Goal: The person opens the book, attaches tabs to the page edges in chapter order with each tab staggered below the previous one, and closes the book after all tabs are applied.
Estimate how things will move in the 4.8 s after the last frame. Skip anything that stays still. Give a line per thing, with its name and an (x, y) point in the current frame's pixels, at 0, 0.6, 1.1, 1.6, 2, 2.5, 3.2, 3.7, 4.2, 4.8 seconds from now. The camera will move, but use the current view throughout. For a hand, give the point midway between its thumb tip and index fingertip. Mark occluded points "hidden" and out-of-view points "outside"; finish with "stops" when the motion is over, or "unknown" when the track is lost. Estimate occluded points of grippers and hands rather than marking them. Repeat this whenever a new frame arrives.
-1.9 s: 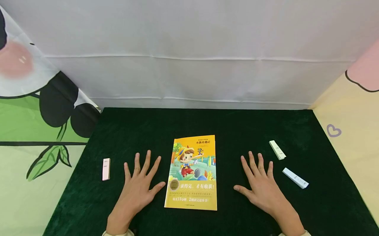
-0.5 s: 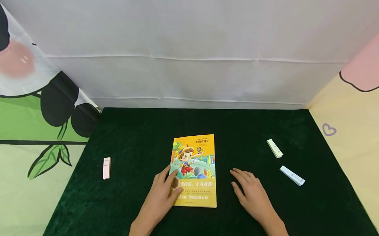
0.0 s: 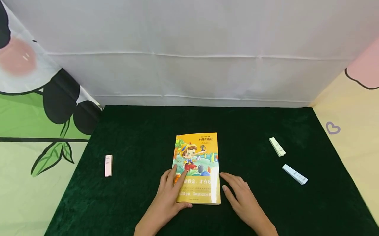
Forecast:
yellow Pinocchio book: (197, 168) (202, 165) (201, 164) (201, 164) (200, 165) (197, 164) (191, 163) (181, 163) stops
left hand: (185, 186) (191, 182) (197, 186) (197, 189) (184, 189) (172, 189) (161, 190) (135, 184) (131, 181) (146, 183)
right hand: (215, 179) (217, 176) (216, 172) (217, 176) (218, 178) (218, 178) (215, 178) (210, 181) (204, 184) (198, 186)

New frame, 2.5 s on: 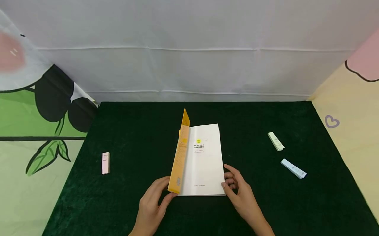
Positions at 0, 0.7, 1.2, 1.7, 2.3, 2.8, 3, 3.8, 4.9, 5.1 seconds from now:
yellow Pinocchio book: (195, 160) (190, 159) (180, 159) (178, 160) (179, 161) stops
left hand: (170, 186) (160, 187) (133, 181) (129, 179) (144, 181) (164, 182) (171, 185) (171, 184) (143, 174) (139, 175)
right hand: (217, 173) (214, 174) (209, 177) (203, 180) (197, 183) (190, 183) (187, 184) (182, 184) (214, 174) (214, 174)

